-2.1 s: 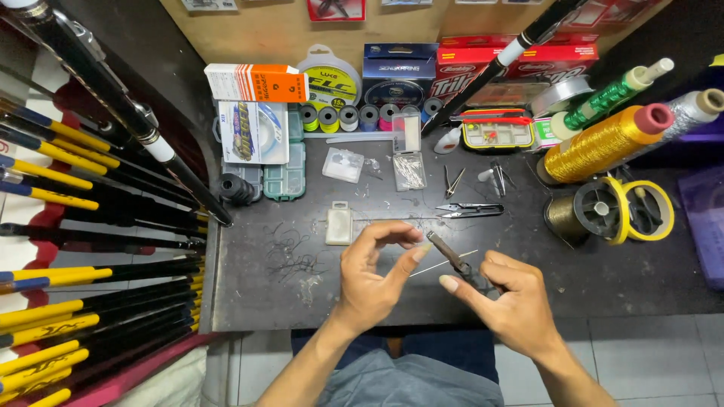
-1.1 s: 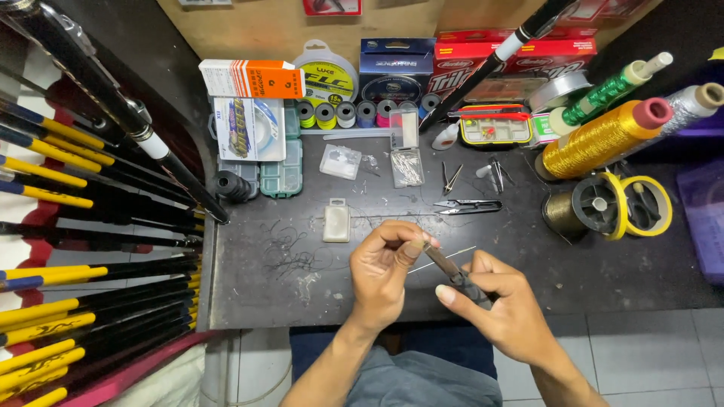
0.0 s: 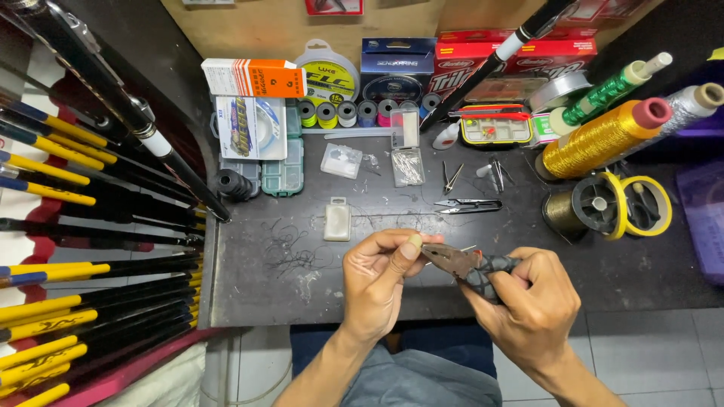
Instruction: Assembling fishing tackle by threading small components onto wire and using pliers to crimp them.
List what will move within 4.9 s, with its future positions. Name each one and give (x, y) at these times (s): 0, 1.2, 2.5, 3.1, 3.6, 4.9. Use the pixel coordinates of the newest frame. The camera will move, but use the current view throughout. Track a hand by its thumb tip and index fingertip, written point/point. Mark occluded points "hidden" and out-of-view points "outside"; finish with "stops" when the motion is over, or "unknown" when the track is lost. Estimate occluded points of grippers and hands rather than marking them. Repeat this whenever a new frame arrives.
rusty pliers with dark grips: (471, 268) (480, 273) (498, 246) (504, 251) (460, 247) (451, 232)
thin straight metal wire: (436, 258) (436, 258) (436, 258) (471, 231) (372, 122) (372, 91)
left hand: (415, 245)/(419, 245) (353, 187)/(349, 194) (455, 262)/(444, 258) (441, 245)/(458, 233) (370, 138)/(375, 137) (386, 158)/(389, 150)
right hand: (465, 262)/(506, 301) (465, 282)/(497, 302) (491, 260)/(516, 277) (499, 264)/(512, 262) (463, 262)/(470, 253) (410, 164)/(411, 167)

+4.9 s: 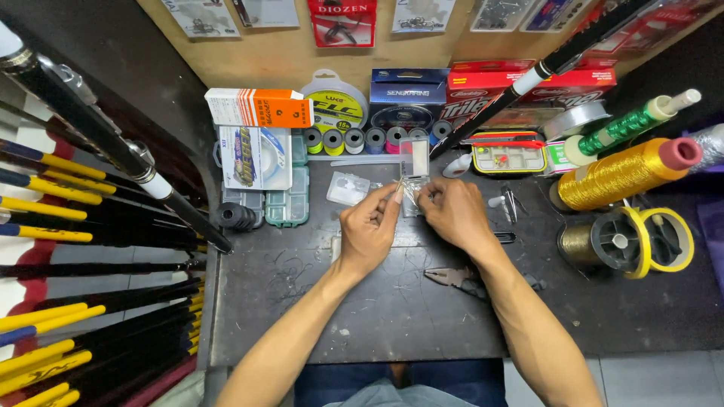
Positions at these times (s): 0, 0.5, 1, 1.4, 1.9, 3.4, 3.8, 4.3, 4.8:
thin straight metal wire: (400, 184) (404, 189) (406, 193) (406, 189) (409, 192) (416, 192) (417, 193) (411, 194) (421, 199)
left hand: (398, 198)/(401, 188) (402, 202)/(405, 192) (405, 206)/(408, 196) (404, 206)/(409, 188) (405, 205)/(410, 191) (405, 206)/(417, 191) (409, 207)/(413, 191) (401, 205)/(407, 189) (412, 213)/(417, 198)
right hand: (421, 198)/(422, 201) (427, 192)/(424, 188) (434, 180)/(428, 182) (431, 184)/(426, 185) (424, 191)/(420, 183) (424, 196)/(437, 192) (448, 182)/(448, 183) (444, 188)/(443, 184) (434, 198)/(422, 185)

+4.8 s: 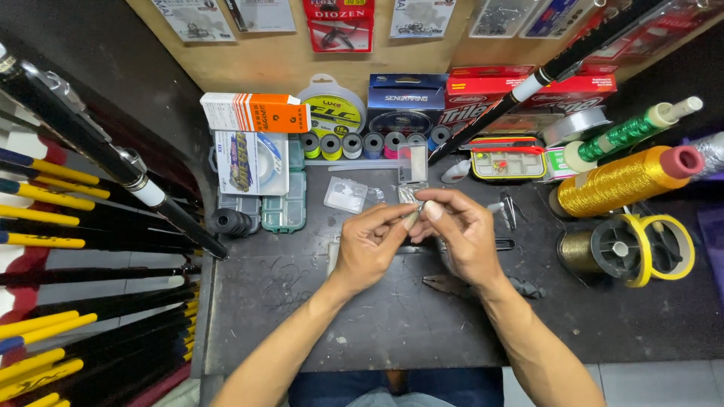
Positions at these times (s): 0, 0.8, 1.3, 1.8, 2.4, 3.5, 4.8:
rusty pliers with dark grips: (464, 286) (464, 286) (464, 286) (464, 286) (464, 286) (471, 294) (497, 326)
thin straight metal wire: (417, 209) hidden hidden hidden hidden (411, 239) (444, 310)
left hand: (409, 222)/(414, 206) (404, 219)/(416, 207) (405, 218)/(415, 204) (406, 217)/(416, 204) (407, 216)/(413, 203) (407, 259)/(408, 240) (433, 317)/(439, 310)
right hand: (432, 206)/(419, 193) (416, 208)/(411, 203) (420, 206)/(414, 205) (417, 205)/(411, 206) (419, 202)/(411, 205) (471, 311)/(480, 278) (489, 346)/(529, 349)

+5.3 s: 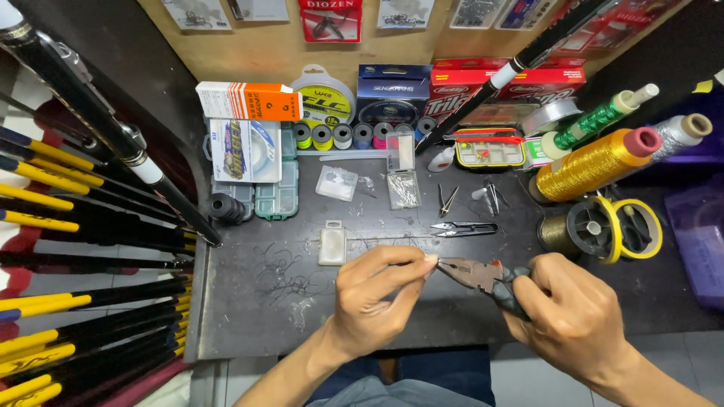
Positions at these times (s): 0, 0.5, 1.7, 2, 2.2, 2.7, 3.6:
rusty pliers with dark grips: (489, 279) (484, 295) (480, 296) (480, 300) (483, 303) (496, 302) (484, 296)
thin straight metal wire: (437, 261) (433, 269) (429, 270) (432, 273) (434, 274) (425, 283) (414, 294)
left hand: (421, 263)/(431, 261) (423, 267)/(429, 272) (418, 273)/(423, 269) (423, 274)/(429, 273) (422, 274)/(432, 273) (431, 267)/(445, 268) (351, 242)/(331, 223)
right hand: (489, 289)/(546, 311) (473, 313)/(499, 325) (469, 313)/(488, 320) (466, 317)/(492, 328) (466, 317)/(492, 327) (502, 307)/(482, 304) (484, 296)/(476, 306)

